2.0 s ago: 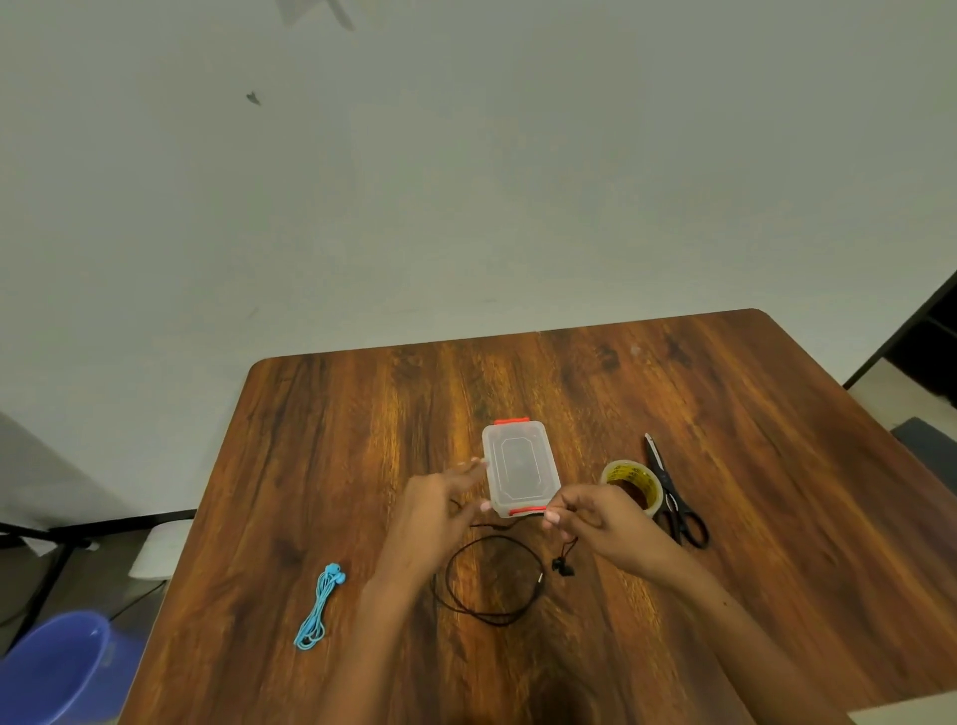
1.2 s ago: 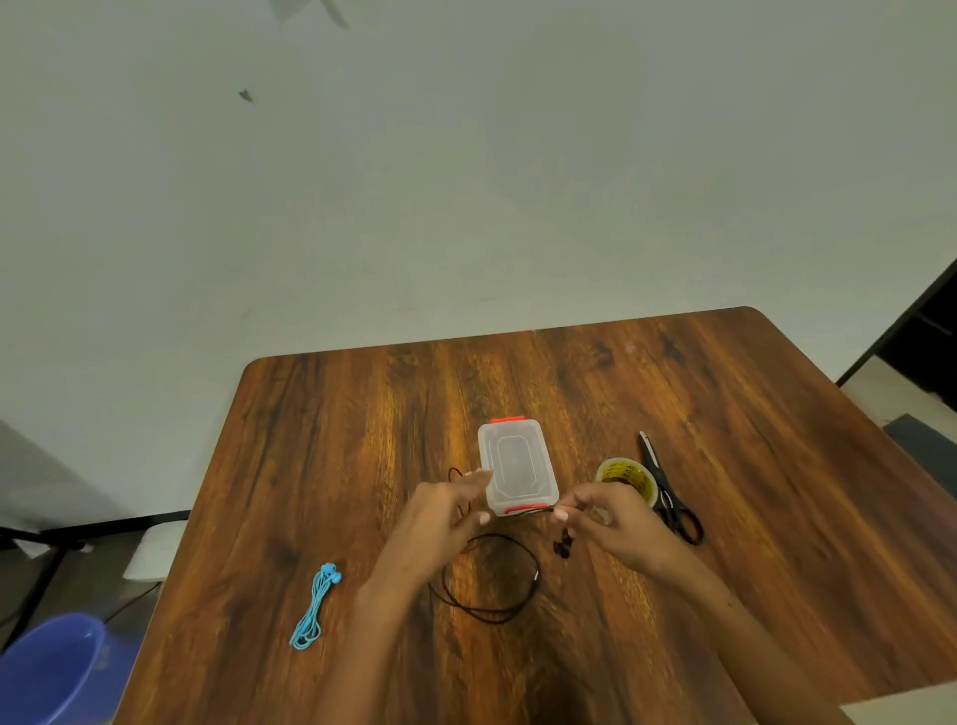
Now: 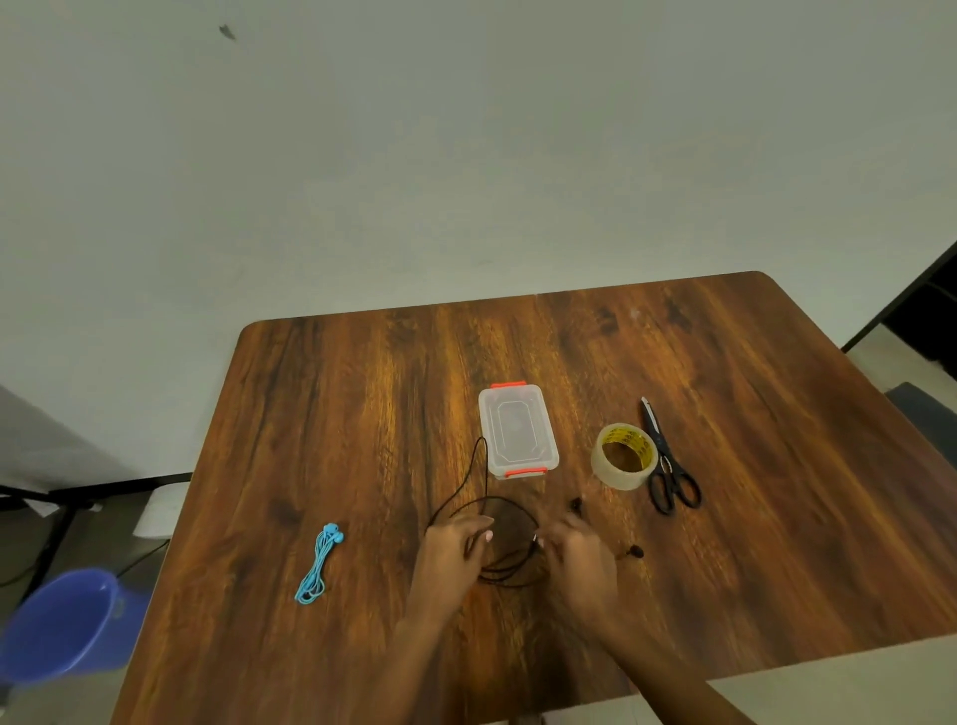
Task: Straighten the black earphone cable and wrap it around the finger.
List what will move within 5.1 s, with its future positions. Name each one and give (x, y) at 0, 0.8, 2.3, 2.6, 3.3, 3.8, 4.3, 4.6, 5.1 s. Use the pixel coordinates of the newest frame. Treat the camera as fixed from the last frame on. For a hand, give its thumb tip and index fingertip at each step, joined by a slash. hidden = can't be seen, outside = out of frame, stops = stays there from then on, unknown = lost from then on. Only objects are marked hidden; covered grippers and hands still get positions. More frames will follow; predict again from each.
black earphones: (499, 541) (485, 536) (513, 530) (495, 534) (486, 522) (465, 524) (477, 522) (480, 526) (483, 533)
left hand: (487, 530)/(495, 514) (479, 561)/(482, 554) (499, 478)/(512, 482) (476, 465)/(491, 476) (490, 485)/(477, 433) (462, 500)/(433, 449) (486, 535)/(497, 478) (491, 540)/(505, 481) (495, 551)/(516, 491)
right hand: (546, 537)/(533, 531) (519, 534)/(511, 534) (511, 487)/(511, 478) (504, 463)/(476, 435) (471, 487)/(458, 470) (462, 533)/(464, 524) (470, 481)/(468, 476) (475, 476)/(473, 469) (490, 474)/(490, 473)

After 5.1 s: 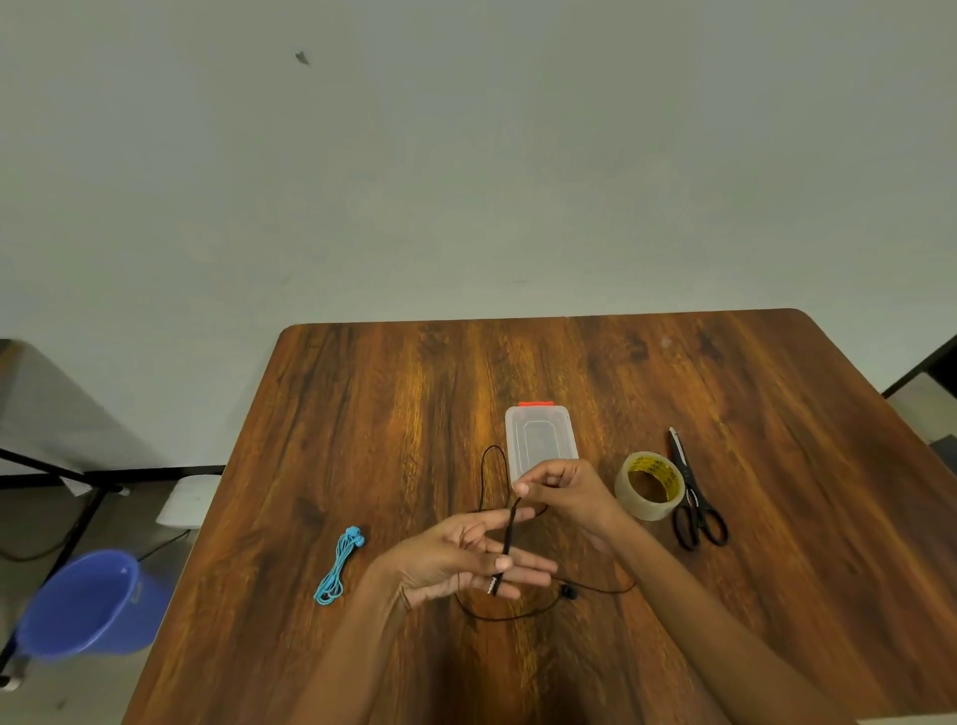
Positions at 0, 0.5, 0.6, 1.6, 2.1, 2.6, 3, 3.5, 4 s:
black earphones: (507, 546) (503, 534) (502, 526) (500, 543) (499, 532) (484, 523) (508, 547) (503, 522) (470, 493)
left hand: (520, 563)/(541, 507) (516, 551)/(534, 494) (516, 543)/(530, 485) (504, 573)/(520, 516) (510, 543)/(522, 484) (496, 527)/(483, 472) (517, 573)/(532, 520) (517, 532)/(521, 478) (478, 494)/(448, 447)
right hand: (516, 489)/(516, 487) (513, 479)/(509, 499) (514, 487)/(500, 508) (519, 500)/(508, 497) (512, 517)/(505, 528) (496, 540)/(486, 537) (526, 476)/(517, 478) (508, 508)/(496, 519) (477, 537)/(491, 546)

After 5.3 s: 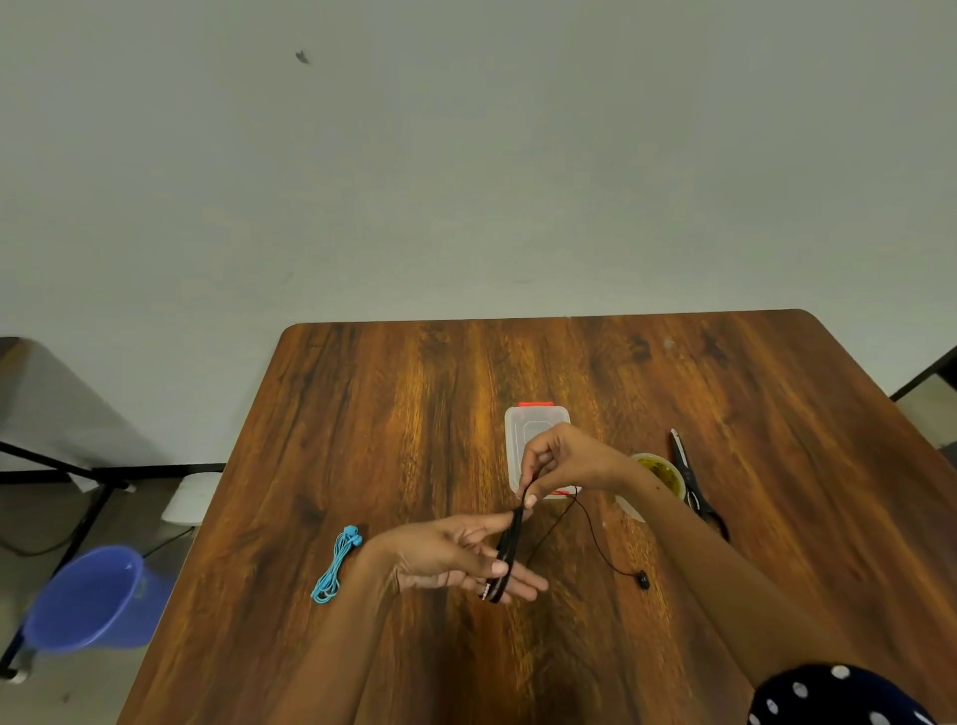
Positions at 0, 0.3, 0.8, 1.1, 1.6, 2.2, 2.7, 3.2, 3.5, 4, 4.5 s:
black earphones: (507, 550) (501, 546) (493, 499) (476, 481) (459, 479) (491, 529) (497, 501) (465, 483) (464, 481) (471, 492) (464, 501)
left hand: (508, 572)/(544, 514) (504, 562)/(542, 511) (502, 512)/(509, 460) (484, 486)/(461, 441) (470, 487)/(441, 445) (500, 553)/(521, 497) (507, 516)/(520, 461) (476, 488)/(452, 441) (467, 481)/(448, 439) (474, 489)/(490, 464) (461, 516)/(475, 501)
right hand: (524, 498)/(523, 485) (521, 498)/(520, 488) (501, 503)/(484, 496) (479, 518)/(478, 538) (476, 524)/(477, 527) (509, 464)/(500, 466) (502, 483)/(493, 503) (473, 524)/(473, 542) (474, 516)/(463, 517) (479, 499)/(474, 506) (489, 502)/(487, 490)

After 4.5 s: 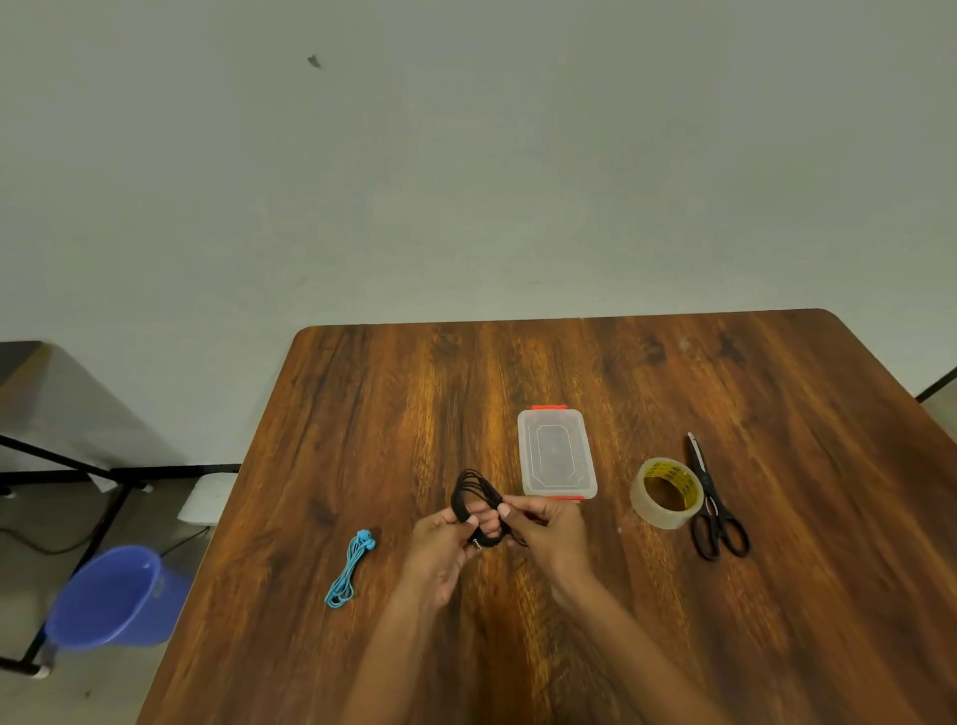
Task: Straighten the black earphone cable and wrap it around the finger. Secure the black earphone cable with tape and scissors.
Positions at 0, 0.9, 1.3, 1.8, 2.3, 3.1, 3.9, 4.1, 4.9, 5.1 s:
black earphones: (478, 507) (471, 507) (471, 512) (472, 505) (474, 508) (611, 497) (627, 505) (620, 500) (621, 513) (640, 526)
roll of clear tape: (667, 492) (667, 492) (667, 492) (667, 492) (667, 492) (667, 492) (670, 505) (660, 511) (678, 553) (678, 553)
left hand: (476, 522)/(490, 507) (484, 518)/(499, 507) (483, 514)/(505, 516) (480, 504)/(500, 513) (482, 511)/(499, 506) (623, 496)/(628, 489) (633, 501)/(643, 501) (627, 499)/(638, 497) (628, 510)/(641, 512) (644, 520)/(652, 535)
right hand: (504, 508)/(501, 496) (483, 511)/(474, 494) (484, 523)/(472, 500) (481, 512)/(474, 494) (480, 518)/(491, 509) (690, 511)/(685, 509) (684, 520)/(662, 509) (682, 537)/(677, 523) (679, 568)/(666, 527) (687, 551)/(664, 521)

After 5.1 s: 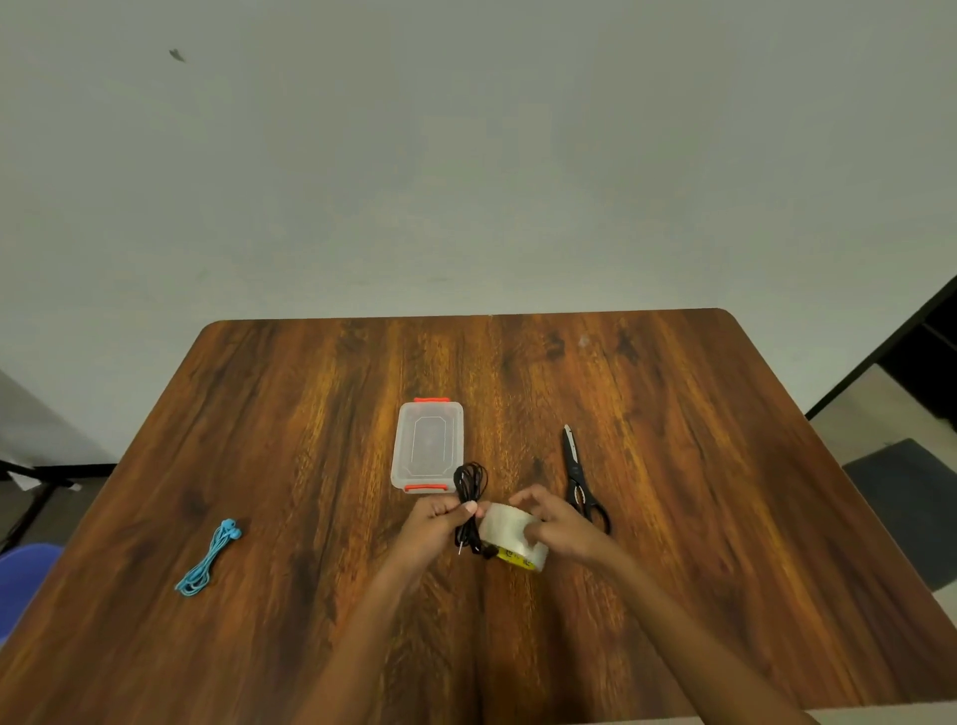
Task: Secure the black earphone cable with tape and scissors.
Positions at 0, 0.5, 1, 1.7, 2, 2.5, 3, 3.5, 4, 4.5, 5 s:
black earphones: (471, 510) (480, 527) (485, 522) (519, 544) (526, 550) (529, 561) (521, 573) (534, 565) (496, 505) (477, 511) (454, 534)
roll of clear tape: (513, 537) (506, 536) (509, 531) (517, 534) (519, 534) (525, 537) (524, 540) (527, 542) (520, 530) (515, 534) (498, 551)
left hand: (473, 504)/(484, 518) (485, 520)/(483, 541) (488, 516)/(488, 534) (504, 551)/(514, 507) (502, 553)/(519, 503) (510, 565)/(522, 507) (506, 570)/(517, 517) (509, 565)/(526, 520) (504, 506)/(524, 509) (482, 504)/(493, 505) (458, 526)/(466, 528)
right hand: (524, 535)/(509, 507) (518, 521)/(516, 514) (521, 529)/(521, 518) (526, 517)/(532, 508) (538, 498)/(533, 504) (534, 523)/(536, 516) (541, 490)/(546, 495) (538, 490)/(544, 498) (531, 492)/(537, 505) (505, 518)/(503, 515) (574, 511)/(590, 508)

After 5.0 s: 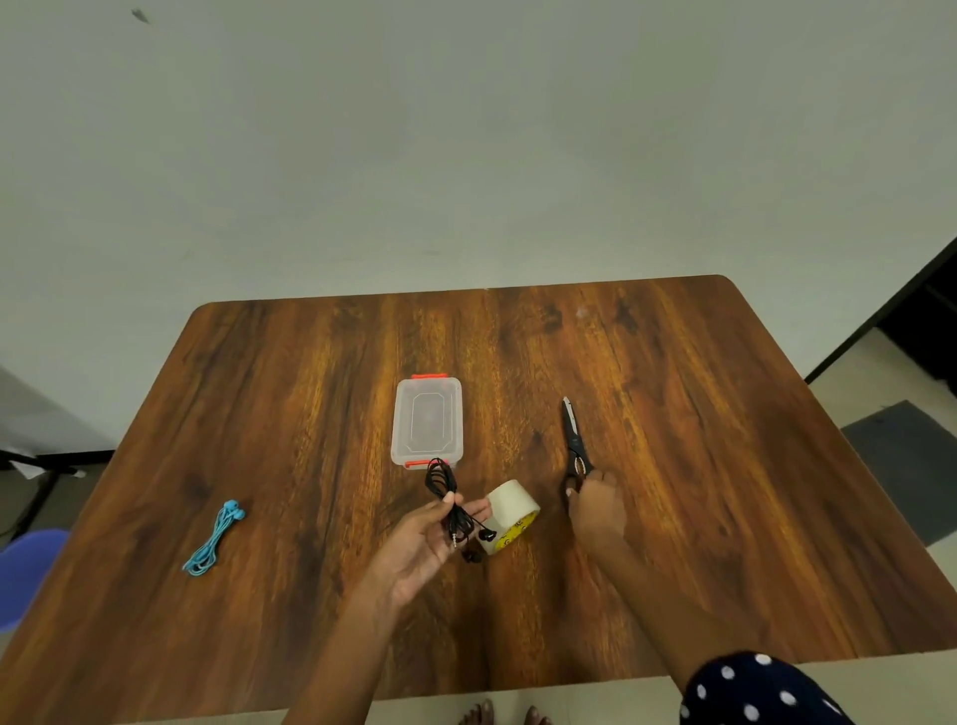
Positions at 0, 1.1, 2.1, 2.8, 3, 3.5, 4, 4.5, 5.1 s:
black earphones: (455, 508) (423, 526) (421, 526) (421, 528) (421, 529) (421, 533) (414, 535) (422, 525) (429, 507)
roll of clear tape: (508, 514) (508, 514) (508, 514) (508, 514) (508, 514) (508, 514) (476, 538) (474, 528) (476, 520)
black scissors: (577, 454) (568, 552) (528, 624) (520, 619) (517, 617) (515, 611) (517, 602) (531, 570) (574, 499)
left hand: (458, 501)/(466, 502) (425, 516)/(431, 519) (421, 517)/(427, 517) (422, 516)/(427, 519) (421, 519)/(428, 520) (422, 521)/(428, 520) (415, 524)/(420, 525) (420, 513)/(426, 509) (424, 500)/(427, 495)
right hand: (574, 482)/(589, 479) (603, 531)/(551, 573) (563, 598)/(511, 657) (550, 609)/(495, 658) (548, 604)/(498, 655) (529, 604)/(518, 654) (543, 576)/(511, 652) (562, 531)/(519, 619) (571, 493)/(553, 538)

